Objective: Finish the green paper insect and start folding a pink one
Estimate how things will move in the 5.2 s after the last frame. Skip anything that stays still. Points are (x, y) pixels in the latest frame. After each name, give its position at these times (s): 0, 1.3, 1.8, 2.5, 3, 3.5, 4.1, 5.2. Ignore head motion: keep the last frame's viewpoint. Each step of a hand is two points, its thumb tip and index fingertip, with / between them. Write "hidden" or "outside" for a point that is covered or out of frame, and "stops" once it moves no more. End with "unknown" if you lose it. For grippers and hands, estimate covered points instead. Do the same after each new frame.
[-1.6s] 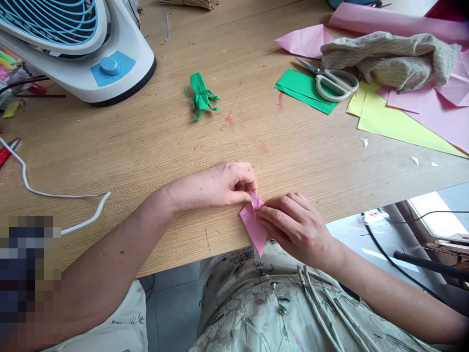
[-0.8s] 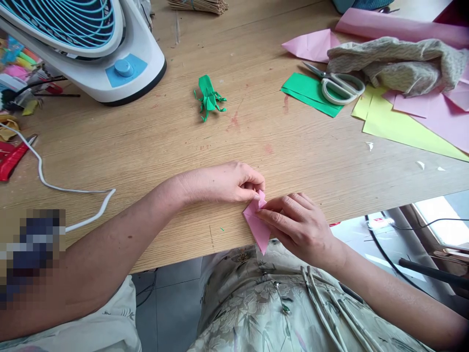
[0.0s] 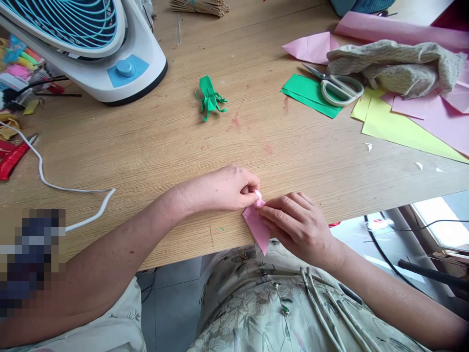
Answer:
left hand: (257, 198)/(253, 207) (263, 199)/(250, 203) (262, 198)/(249, 200) (249, 199)/(252, 197) (259, 250)/(265, 204) (273, 244)/(259, 194) (271, 250)/(265, 201) (280, 251)/(266, 197)
right hand: (266, 222)/(257, 211) (268, 223)/(254, 213) (267, 228)/(255, 218) (266, 229)/(257, 221) (264, 237)/(259, 225) (265, 240)/(257, 228) (266, 240)/(258, 231) (284, 215)/(272, 208)

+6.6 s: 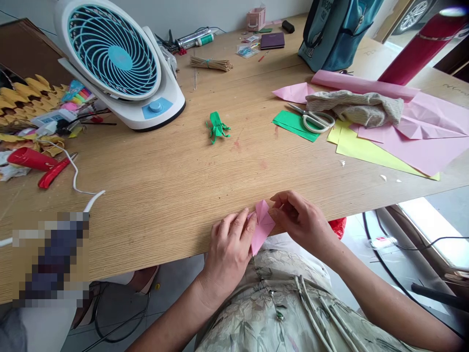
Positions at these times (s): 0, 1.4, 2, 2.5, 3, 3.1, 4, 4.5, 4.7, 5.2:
folded pink origami paper: (262, 225) (248, 182) (251, 195) (256, 196) (256, 208) (255, 207) (266, 195) (263, 192) (263, 194) (261, 199)
left hand: (247, 235)/(256, 215) (251, 184)/(251, 186) (254, 195)/(252, 197) (265, 197)/(266, 199) (268, 194)/(266, 198) (268, 194)/(265, 200) (265, 183)/(268, 183) (265, 185)/(264, 183) (265, 187)/(263, 185) (271, 192)/(268, 176)
right hand: (275, 211)/(273, 207) (256, 184)/(259, 182) (263, 188)/(262, 191) (268, 192)/(268, 195) (273, 191)/(270, 195) (271, 191)/(270, 195) (272, 181)/(270, 182) (270, 181)/(269, 182) (270, 180)/(268, 184) (278, 186)/(271, 185)

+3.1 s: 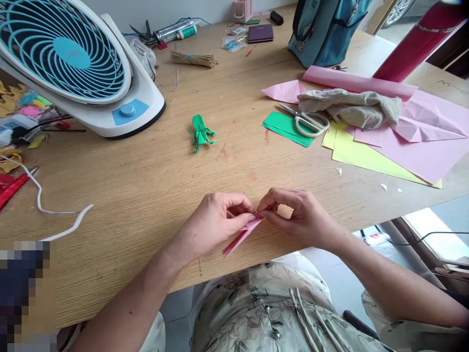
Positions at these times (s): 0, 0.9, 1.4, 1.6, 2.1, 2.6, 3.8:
folded pink origami paper: (245, 233) (257, 219) (254, 214) (253, 215) (251, 224) (246, 226) (248, 201)
left hand: (259, 217)/(256, 223) (255, 206)/(258, 204) (256, 206)/(254, 203) (256, 207)/(254, 203) (262, 217)/(259, 195) (263, 218)/(264, 197) (238, 194)/(242, 194)
right hand: (262, 214)/(261, 217) (263, 201)/(261, 201) (260, 201)/(260, 201) (261, 201)/(259, 203) (270, 209)/(262, 209) (273, 215)/(262, 219) (247, 201)/(253, 204)

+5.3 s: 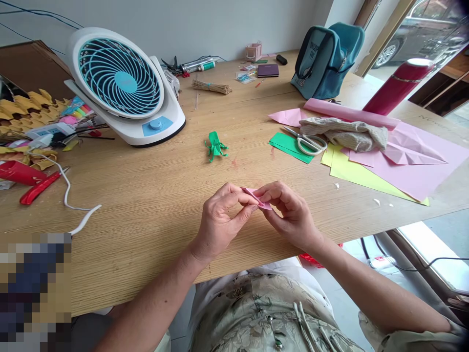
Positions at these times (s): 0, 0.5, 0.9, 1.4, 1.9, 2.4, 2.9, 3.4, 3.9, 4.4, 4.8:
left hand: (257, 205)/(260, 206) (251, 210)/(263, 205) (254, 210)/(269, 208) (257, 210)/(264, 208) (253, 212)/(261, 210) (250, 218)/(267, 209) (251, 218)/(265, 211) (251, 219)/(265, 212) (251, 219)/(265, 211) (252, 218)/(265, 213) (255, 217)/(265, 212)

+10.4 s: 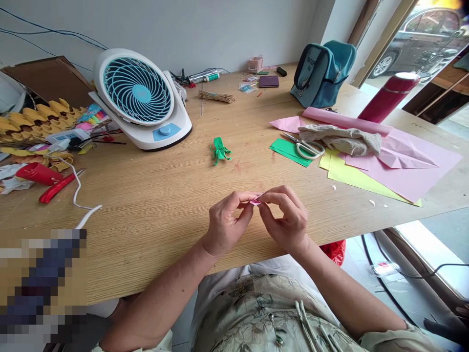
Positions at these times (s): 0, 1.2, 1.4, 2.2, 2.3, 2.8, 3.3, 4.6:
folded pink origami paper: (254, 200) (256, 212) (256, 214) (258, 210) (259, 210) (261, 209) (261, 211) (255, 197)
left hand: (252, 203)/(258, 200) (259, 203)/(253, 189) (259, 206)/(257, 190) (265, 209)/(260, 200) (266, 208)/(261, 206) (262, 200)/(260, 211) (264, 199)/(254, 215) (249, 197)/(252, 196)
right hand: (261, 203)/(259, 201) (250, 203)/(257, 204) (250, 201)/(260, 204) (256, 194)/(265, 203) (257, 192)/(264, 204) (259, 190)/(265, 203) (259, 187)/(263, 205) (265, 189)/(264, 199)

